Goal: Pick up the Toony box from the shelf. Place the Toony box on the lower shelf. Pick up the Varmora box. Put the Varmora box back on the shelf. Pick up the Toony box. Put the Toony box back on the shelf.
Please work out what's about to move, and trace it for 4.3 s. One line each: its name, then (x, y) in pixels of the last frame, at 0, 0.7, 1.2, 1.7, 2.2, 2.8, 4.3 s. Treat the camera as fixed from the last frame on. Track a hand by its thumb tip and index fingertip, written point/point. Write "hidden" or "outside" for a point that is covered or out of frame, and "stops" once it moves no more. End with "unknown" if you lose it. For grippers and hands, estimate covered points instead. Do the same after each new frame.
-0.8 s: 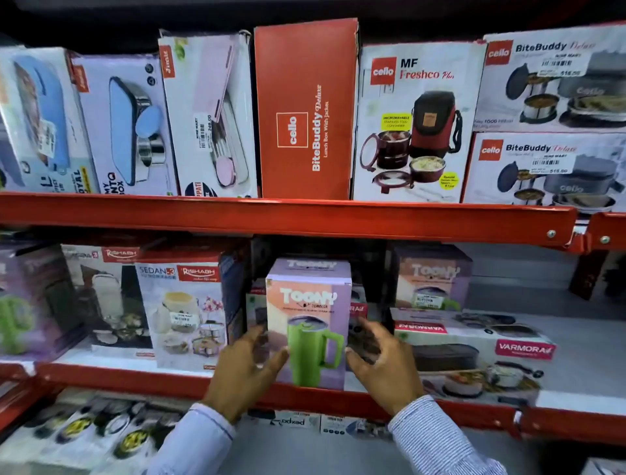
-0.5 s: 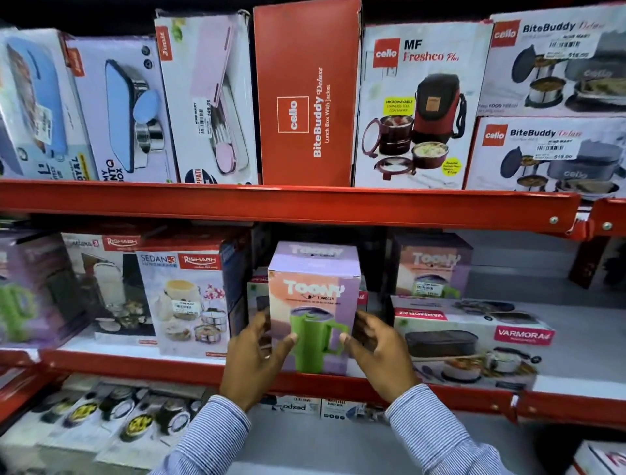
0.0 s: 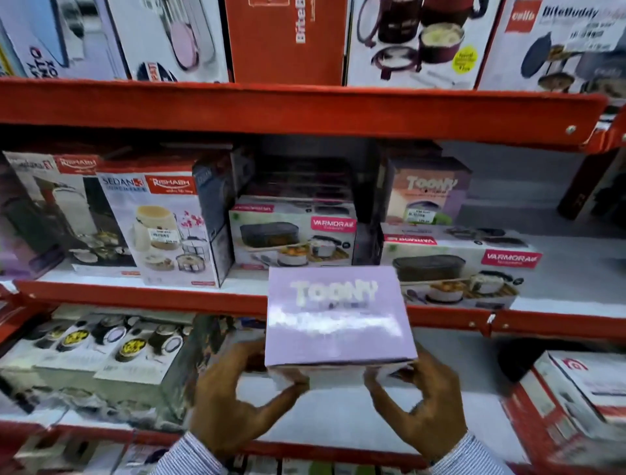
purple Toony tumbler box: (337, 328) (327, 398) (340, 375) (340, 375) (340, 375) (340, 375) (335, 388)
white and pink Varmora lunch box carton: (458, 266) (458, 266) (458, 266) (458, 266) (429, 228) (292, 256) (286, 259)
left hand: (306, 388)/(285, 341) (288, 424)/(294, 389) (385, 306)/(368, 248) (406, 300)/(376, 247) (355, 255)/(340, 215) (237, 281)/(220, 247) (313, 421)/(299, 368)
right hand: (370, 376)/(377, 348) (360, 429)/(357, 395) (458, 307)/(488, 265) (494, 285)/(546, 259) (506, 253)/(519, 229) (357, 274)/(362, 251) (366, 422)/(361, 378)

